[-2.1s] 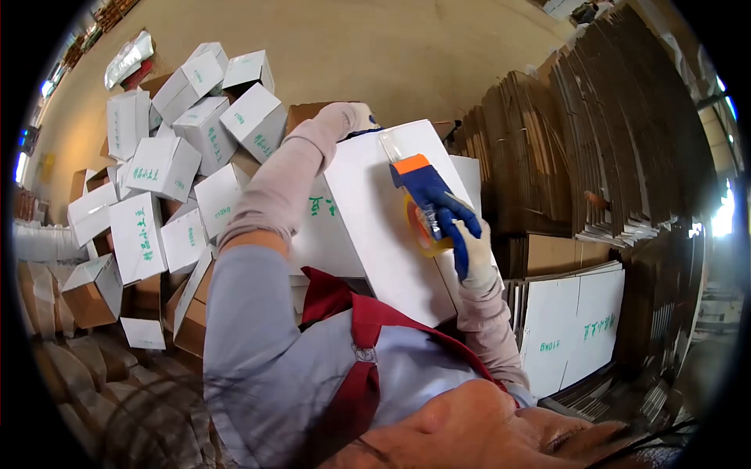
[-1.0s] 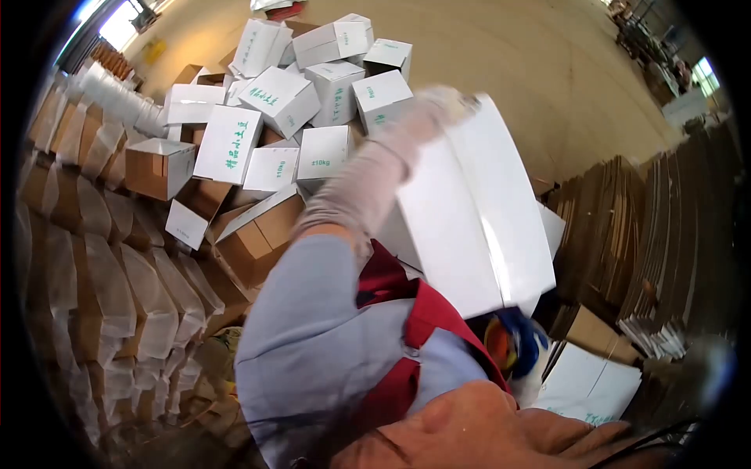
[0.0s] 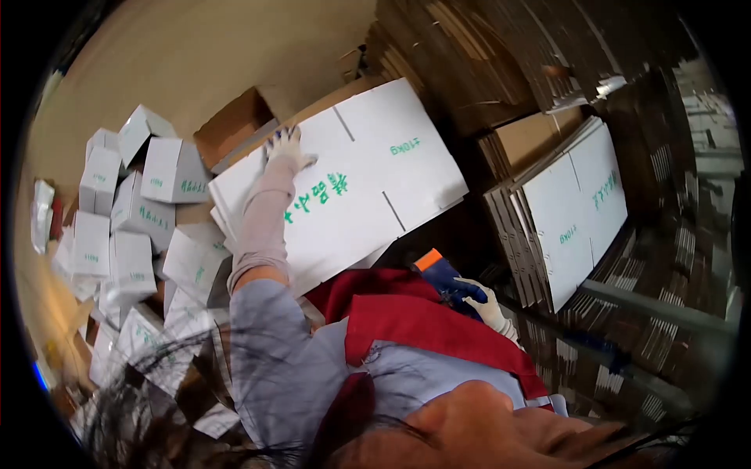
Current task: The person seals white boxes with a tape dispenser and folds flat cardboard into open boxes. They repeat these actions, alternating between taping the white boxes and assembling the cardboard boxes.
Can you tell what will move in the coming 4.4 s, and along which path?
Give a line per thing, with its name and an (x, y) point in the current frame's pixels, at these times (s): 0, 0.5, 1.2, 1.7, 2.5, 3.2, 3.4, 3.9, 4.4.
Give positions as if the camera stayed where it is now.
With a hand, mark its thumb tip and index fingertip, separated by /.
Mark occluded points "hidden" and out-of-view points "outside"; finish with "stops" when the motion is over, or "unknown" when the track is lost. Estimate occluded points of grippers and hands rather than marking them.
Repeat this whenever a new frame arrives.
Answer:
blue and orange tape dispenser: (444, 277) (500, 264) (518, 179) (498, 109) (468, 106) (435, 165) (388, 198) (397, 210) (379, 187)
white cardboard box with green print: (346, 182) (354, 178) (375, 204) (414, 202) (402, 210) (378, 202) (382, 202) (374, 216) (358, 213)
left hand: (312, 158)/(295, 123) (304, 187)/(285, 151) (312, 233)/(314, 180) (397, 340)/(389, 300) (317, 107)/(300, 74) (341, 98)/(313, 88) (323, 89)/(304, 94) (353, 165)/(349, 187) (276, 99)/(270, 90)
right hand: (463, 299)/(456, 279) (510, 285)/(506, 266) (525, 193)/(519, 176) (486, 139)/(486, 130) (455, 133)/(458, 121) (469, 202)/(455, 177) (428, 223)/(408, 209) (447, 249)/(417, 226) (416, 196)/(388, 171)

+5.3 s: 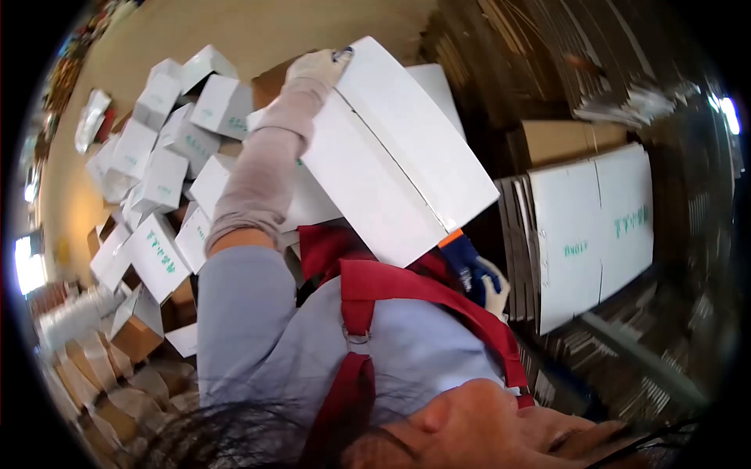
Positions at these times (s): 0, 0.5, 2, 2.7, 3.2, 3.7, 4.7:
blue and orange tape dispenser: (466, 263) (250, 219) (417, 135) (454, 63) (434, 57) (391, 92) (347, 117)
white cardboard box with green print: (387, 158) (155, 203) (156, 248) stops
white cardboard box with green print: (434, 100) (434, 100) (359, 158) (358, 132) (377, 130) (372, 138) (378, 143)
left hand: (351, 55)/(335, 57) (44, 236)/(34, 249) (296, 177)/(304, 137) (421, 201)/(400, 195) (304, 95)/(286, 81) (320, 47)/(301, 38) (320, 90)/(332, 100)
right hand: (483, 282)/(486, 268) (284, 210)/(269, 210) (398, 184)/(417, 156) (424, 87)/(428, 79) (419, 86)/(427, 76) (384, 139)/(374, 122) (382, 152)/(370, 139)

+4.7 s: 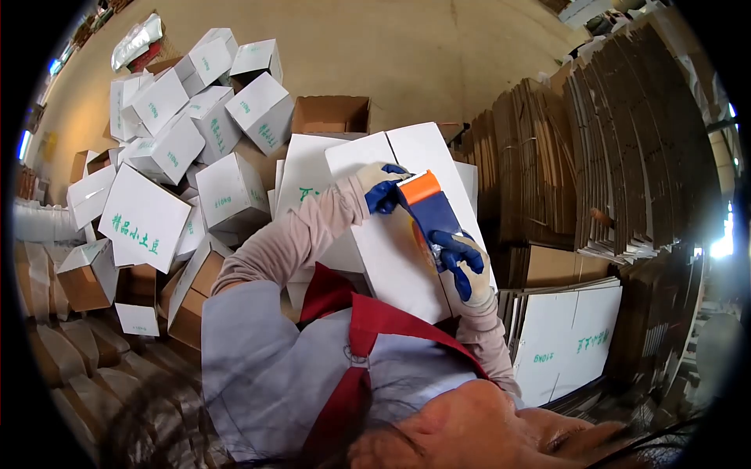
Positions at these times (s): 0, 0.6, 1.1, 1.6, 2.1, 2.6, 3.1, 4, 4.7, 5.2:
blue and orange tape dispenser: (431, 215) (433, 236) (463, 349) (274, 278) (429, 301) (478, 338) (570, 264) (495, 182) (501, 203) (457, 217)
white cardboard box with green print: (407, 223) (401, 227) (404, 222) (141, 196) (148, 246) (159, 293) stops
white cardboard box with green print: (311, 182) (311, 182) (311, 182) (311, 182) (377, 211) (374, 240) (417, 246) (406, 214) (393, 228) (387, 238)
left hand: (408, 171)/(411, 185) (422, 139)/(400, 132) (412, 130)/(392, 125) unknown
right hand: (453, 260)/(440, 240) (448, 264)/(441, 242) (463, 344)/(465, 331) (320, 282)/(299, 272) (442, 315)/(437, 303) (487, 353)/(486, 340) (569, 282)/(572, 267) (478, 197)/(486, 179) (466, 218)/(476, 207) (429, 252)/(435, 235)

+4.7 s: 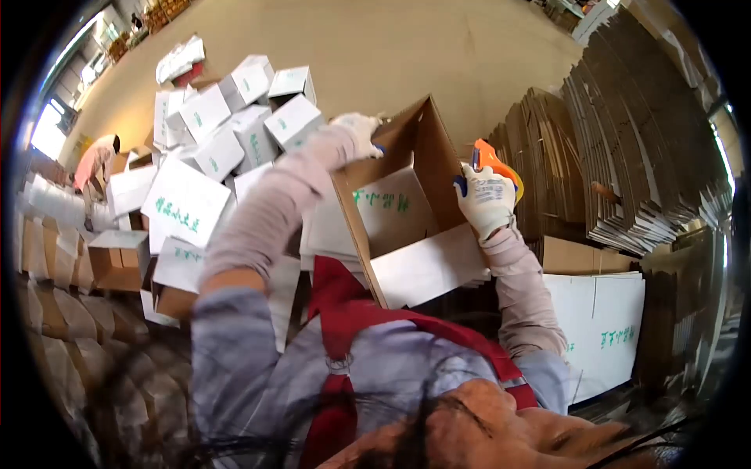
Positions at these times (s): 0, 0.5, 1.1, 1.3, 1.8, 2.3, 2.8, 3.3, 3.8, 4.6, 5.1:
blue and orange tape dispenser: (493, 168) (457, 184) (443, 179) (423, 199) (424, 201) (412, 174) (474, 342) (447, 275) (415, 262) (478, 327) (585, 214)
white cardboard box with green print: (405, 205) (400, 219) (414, 229) (419, 227) (417, 222) (415, 235) (406, 235) (388, 204) (254, 104) stops
white cardboard box with green print: (375, 209) (375, 209) (375, 209) (375, 209) (375, 209) (375, 209) (375, 209) (375, 209) (404, 203) (403, 238) (405, 195)
left hand: (379, 151)/(372, 125) (369, 202)/(375, 195) (418, 132)/(402, 129) (412, 127)/(397, 127) (408, 165)/(408, 175) (367, 141)/(363, 138) (416, 138)/(404, 126) (333, 105)/(316, 99) (402, 172)/(402, 144) (387, 206)/(390, 183) (361, 183)/(377, 175)
right hand: (462, 182)/(472, 174) (434, 216)/(438, 202) (452, 221)/(446, 204) (434, 231)/(430, 218) (443, 236)/(433, 225) (429, 187)/(419, 175) (483, 364)/(481, 353) (449, 263)/(442, 258) (429, 269)/(422, 262) (489, 340)/(489, 331) (590, 238)/(587, 219)

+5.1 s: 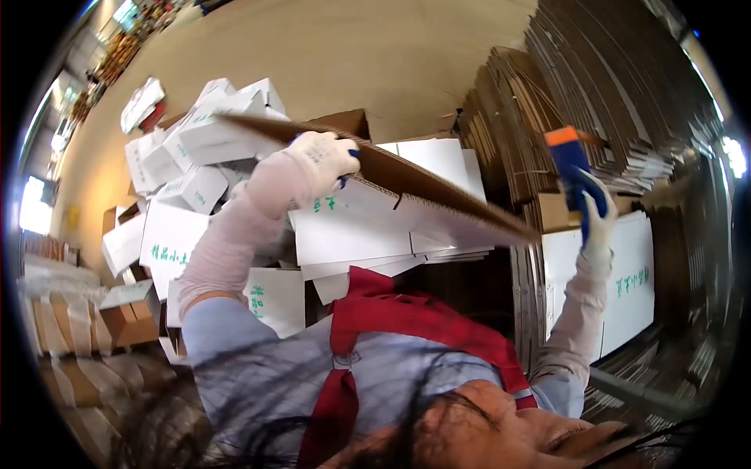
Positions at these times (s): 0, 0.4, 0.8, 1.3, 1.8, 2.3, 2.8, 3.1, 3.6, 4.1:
blue and orange tape dispenser: (573, 168) (415, 178) (447, 130) (451, 121) (457, 119) (435, 148) (390, 169) (386, 174) (388, 171) (378, 152)
white cardboard box with green print: (381, 188) (373, 199) (374, 177) (398, 190) (407, 183) (400, 188) (400, 194) (395, 190) (394, 194) (398, 200)
left hand: (334, 186)/(348, 175) (346, 170)/(351, 163) (355, 174)/(362, 168) (445, 269)/(452, 250) (361, 114)/(350, 102) (347, 109)/(346, 99) (361, 109)/(350, 116) (359, 132)/(364, 153) (366, 153)/(372, 158) (340, 131)/(328, 119)
right hand: (583, 192)/(575, 172) (407, 201)/(411, 183) (443, 148)/(439, 132) (441, 138)/(446, 131) (444, 139)/(445, 131) (418, 181)/(415, 172) (414, 194)/(403, 182) (411, 197)/(402, 187) (414, 195)/(403, 190) (395, 161)/(383, 150)

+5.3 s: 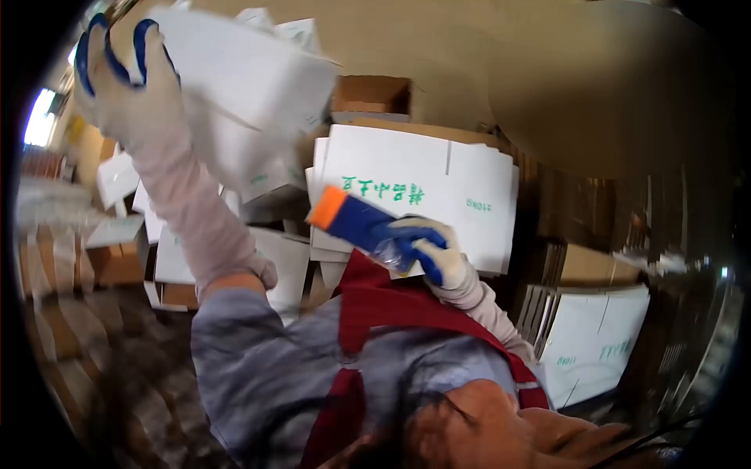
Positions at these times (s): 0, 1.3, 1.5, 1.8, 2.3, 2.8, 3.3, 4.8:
blue and orange tape dispenser: (364, 227) (592, 261) (517, 243) (560, 215) (546, 188) (552, 198) (513, 203) (470, 190)
white cardboard box with green print: (241, 100) (220, 118) stops
white cardboard box with green print: (411, 193) (455, 231) (469, 210) (487, 220) (457, 218) (450, 215) (448, 211) (446, 208)
left hand: (179, 63)/(179, 47) (429, 219)/(440, 211) (444, 204)/(457, 191) (425, 266)/(442, 254) (463, 277)/(443, 254) (421, 195)/(426, 172) (477, 126)/(464, 108) (444, 103)/(431, 95)
right hand: (413, 243)/(393, 229) (596, 271)/(598, 258) (502, 261)/(516, 245) (543, 229)/(552, 213) (529, 201)/(533, 193) (515, 202)/(521, 188) (500, 228)/(502, 209) (484, 209)/(476, 188)

